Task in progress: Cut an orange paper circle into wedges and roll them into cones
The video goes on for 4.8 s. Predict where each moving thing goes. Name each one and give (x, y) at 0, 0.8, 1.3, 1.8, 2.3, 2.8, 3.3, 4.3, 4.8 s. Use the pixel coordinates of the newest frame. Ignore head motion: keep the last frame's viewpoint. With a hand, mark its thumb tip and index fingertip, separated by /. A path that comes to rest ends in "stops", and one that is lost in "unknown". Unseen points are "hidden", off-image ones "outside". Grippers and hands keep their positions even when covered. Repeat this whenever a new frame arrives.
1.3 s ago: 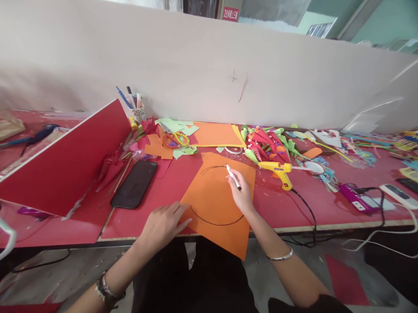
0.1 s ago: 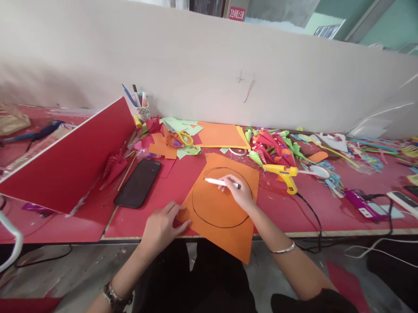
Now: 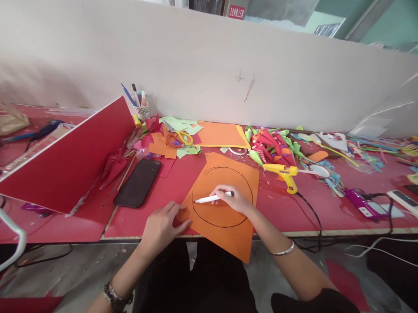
orange paper sheet with drawn circle: (222, 203) (222, 203) (222, 203) (222, 203) (222, 203) (221, 203) (221, 197) (209, 200) (209, 200)
white marker pen: (213, 198) (225, 174) (212, 197) (223, 174) (217, 182) (251, 178) (256, 183) (225, 175) (222, 174)
left hand: (187, 219)/(183, 211) (187, 219)/(183, 211) (187, 219)/(183, 210) (187, 219)/(183, 211) (187, 219)/(183, 211) (187, 218)/(183, 210) (184, 211)/(181, 204) (171, 205)/(171, 198) (170, 206)/(172, 199)
right hand: (217, 191)/(212, 197) (226, 171)/(223, 173) (215, 189)/(211, 196) (225, 172)/(221, 174) (217, 182)/(214, 183) (255, 178)/(246, 175) (257, 182)/(252, 178) (224, 174)/(222, 173) (221, 174)/(218, 173)

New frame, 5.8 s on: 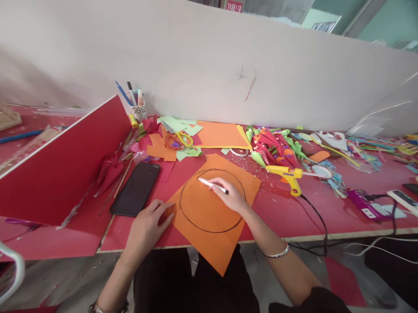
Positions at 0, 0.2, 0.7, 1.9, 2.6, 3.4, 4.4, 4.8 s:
white marker pen: (213, 185) (213, 189) (210, 187) (210, 198) (213, 210) (238, 178) (237, 184) (220, 178)
left hand: (171, 213)/(172, 206) (171, 213)/(172, 206) (172, 213)/(173, 206) (172, 213)/(173, 205) (169, 212)/(170, 208) (245, 274)/(241, 242) (186, 226)/(188, 213) (184, 221)/(187, 214)
right hand: (214, 187)/(208, 185) (214, 188)/(209, 186) (211, 190)/(206, 186) (212, 193)/(205, 197) (213, 198)/(208, 209) (240, 176)/(232, 173) (237, 186)/(230, 177) (221, 178)/(215, 174)

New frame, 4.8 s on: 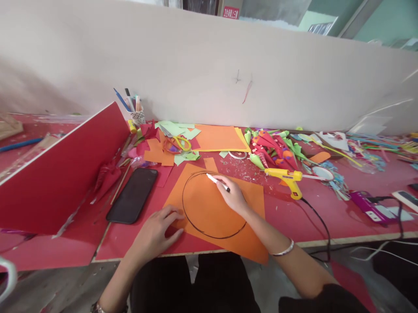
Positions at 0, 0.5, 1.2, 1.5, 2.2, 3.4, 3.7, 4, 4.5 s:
orange paper sheet with drawn circle: (217, 210) (217, 210) (217, 210) (217, 210) (217, 210) (217, 210) (217, 210) (217, 209) (227, 223)
white marker pen: (218, 183) (212, 186) (208, 189) (214, 185) (215, 188) (209, 200) (216, 195) (223, 182) (226, 187)
left hand: (181, 227)/(185, 221) (180, 226)/(184, 220) (180, 227)/(185, 220) (180, 227)/(185, 221) (181, 227)/(185, 220) (180, 225)/(184, 220) (178, 224)/(182, 221) (242, 262)/(251, 248) (226, 275)/(228, 271)
right hand: (219, 182)/(213, 178) (212, 189)/(206, 182) (210, 192)/(203, 186) (216, 187)/(209, 183) (217, 186)/(209, 185) (212, 191)/(205, 200) (225, 178)/(213, 192) (233, 174)/(216, 177) (229, 184)/(222, 183)

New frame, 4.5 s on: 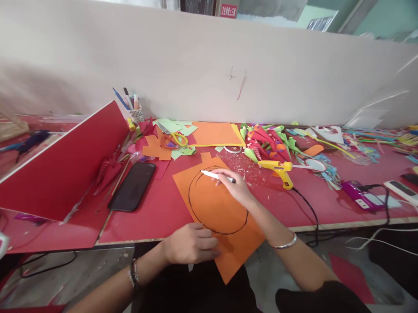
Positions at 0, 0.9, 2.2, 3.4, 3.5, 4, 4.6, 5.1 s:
orange paper sheet with drawn circle: (219, 210) (213, 203) (213, 201) (204, 201) (204, 200) stops
white marker pen: (218, 177) (211, 174) (210, 188) (202, 179) (200, 191) (204, 174) (202, 177) (204, 190)
left hand: (216, 253)/(219, 251) (187, 238)/(197, 230) (183, 230)/(191, 227) (164, 214)/(174, 214) (164, 213)/(174, 214) (162, 205)/(171, 206) stops
right hand: (220, 174)/(214, 173) (211, 172)/(208, 173) (212, 178)/(208, 187) (202, 177)/(198, 180) (203, 183)/(198, 188) (204, 172)/(201, 174) (204, 172)/(199, 177) (205, 177)/(201, 189)

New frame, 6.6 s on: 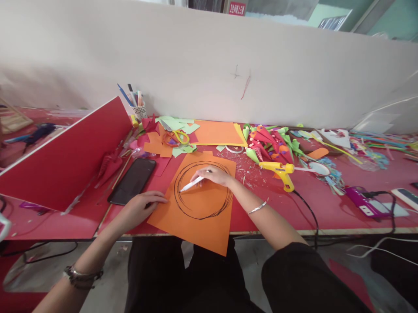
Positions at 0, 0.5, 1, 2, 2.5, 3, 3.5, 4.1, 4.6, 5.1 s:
orange paper sheet with drawn circle: (198, 198) (198, 198) (198, 198) (198, 198) (202, 200) (198, 196) (195, 195) (209, 191) stops
white marker pen: (195, 182) (203, 187) (207, 190) (209, 190) (220, 158) (237, 142) (241, 160) (211, 173) (207, 174) (210, 183)
left hand: (160, 201)/(167, 203) (160, 201)/(167, 203) (160, 201)/(166, 203) (160, 201)/(166, 203) (165, 220)/(169, 196) (159, 201)/(160, 204) (148, 190)/(148, 191) (177, 166)/(176, 164) (177, 169)/(177, 165) (177, 169)/(177, 166)
right hand: (197, 173)/(191, 183) (195, 170)/(197, 187) (195, 170)/(201, 190) (196, 171)/(206, 189) (240, 131)/(223, 152) (262, 132)/(234, 134) (246, 157)/(239, 158) (214, 171)/(210, 172) (210, 171)/(205, 174) (212, 174)/(208, 182)

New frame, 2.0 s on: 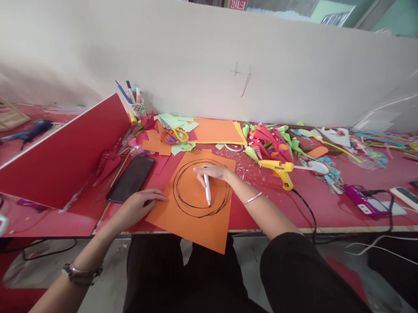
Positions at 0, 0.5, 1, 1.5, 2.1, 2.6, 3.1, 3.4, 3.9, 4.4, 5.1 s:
orange paper sheet with drawn circle: (197, 197) (200, 198) (196, 194) (193, 193) (207, 189) stops
white marker pen: (207, 188) (219, 156) (236, 140) (239, 157) (210, 171) (206, 172) (209, 181) (206, 174) (207, 177) (213, 189) (209, 184)
left hand: (158, 199)/(165, 201) (163, 218)/(168, 194) (157, 199)/(158, 202) (146, 187)/(146, 189) (175, 164)/(174, 162) (176, 167)/(176, 163) stops
right hand: (194, 169)/(204, 187) (239, 129)/(222, 150) (261, 129)/(233, 132) (245, 155)/(237, 156) (212, 169)/(209, 170) (208, 169)/(204, 172) (211, 172)/(207, 180) (209, 171)/(204, 174) (211, 171)/(207, 178) (211, 175)/(211, 187) (212, 171)/(212, 187)

